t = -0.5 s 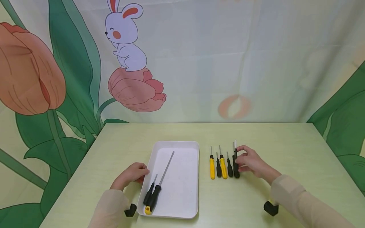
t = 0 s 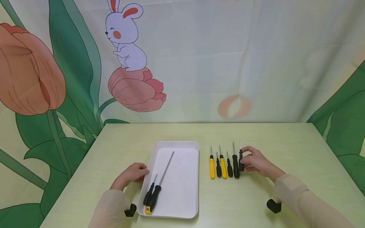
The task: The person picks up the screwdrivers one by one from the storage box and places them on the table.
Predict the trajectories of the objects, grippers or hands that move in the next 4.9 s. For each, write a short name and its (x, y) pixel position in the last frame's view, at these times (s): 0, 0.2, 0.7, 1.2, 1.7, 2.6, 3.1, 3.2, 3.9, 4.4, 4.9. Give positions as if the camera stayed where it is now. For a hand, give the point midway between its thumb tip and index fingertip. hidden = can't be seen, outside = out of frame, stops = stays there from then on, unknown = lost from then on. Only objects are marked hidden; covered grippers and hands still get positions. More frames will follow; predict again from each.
small black screwdriver: (241, 160) (242, 161) (244, 165) stops
right hand: (230, 151) (231, 152) (232, 157) (232, 158) (232, 158) (232, 159) (232, 159) (232, 159) (231, 150) (221, 149) (211, 154)

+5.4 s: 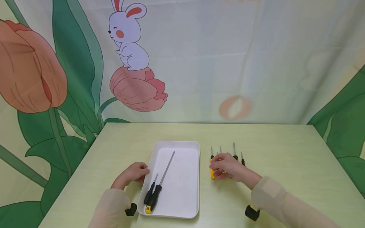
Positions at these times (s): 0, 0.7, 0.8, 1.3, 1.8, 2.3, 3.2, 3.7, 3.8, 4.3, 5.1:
right hand: (204, 159) (192, 165) (190, 165) (181, 168) (172, 171) (166, 173) (161, 175) (159, 178) stops

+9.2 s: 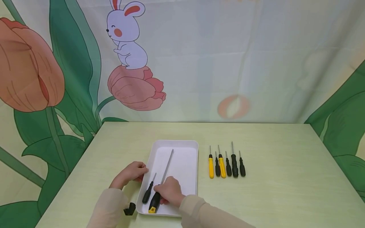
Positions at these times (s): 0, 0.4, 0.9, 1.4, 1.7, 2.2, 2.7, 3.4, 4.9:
long screwdriver with black and yellow handle: (160, 186) (161, 185) (163, 184) (164, 181) (167, 179) (172, 175) (176, 169) (190, 159) (222, 149)
right hand: (158, 181) (158, 181) (160, 180) (161, 178) (164, 176) (167, 173) (172, 167) (184, 158) (213, 148)

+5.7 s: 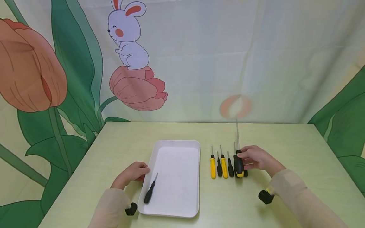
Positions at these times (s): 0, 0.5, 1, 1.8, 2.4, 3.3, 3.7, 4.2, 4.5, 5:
long screwdriver with black and yellow handle: (238, 150) (247, 151) (254, 153) (254, 154) (255, 153) (255, 153) (256, 153) (253, 153) (253, 154) (252, 159)
right hand: (227, 150) (233, 152) (239, 153) (240, 155) (240, 155) (240, 154) (240, 154) (239, 154) (240, 153) (241, 148)

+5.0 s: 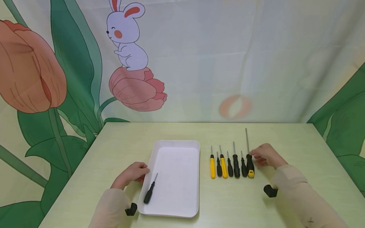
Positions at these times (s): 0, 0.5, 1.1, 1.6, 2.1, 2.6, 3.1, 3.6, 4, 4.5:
right hand: (241, 149) (236, 146) (226, 146) (219, 147) (211, 150) (202, 155) (194, 159) (186, 163) (181, 166) (174, 168)

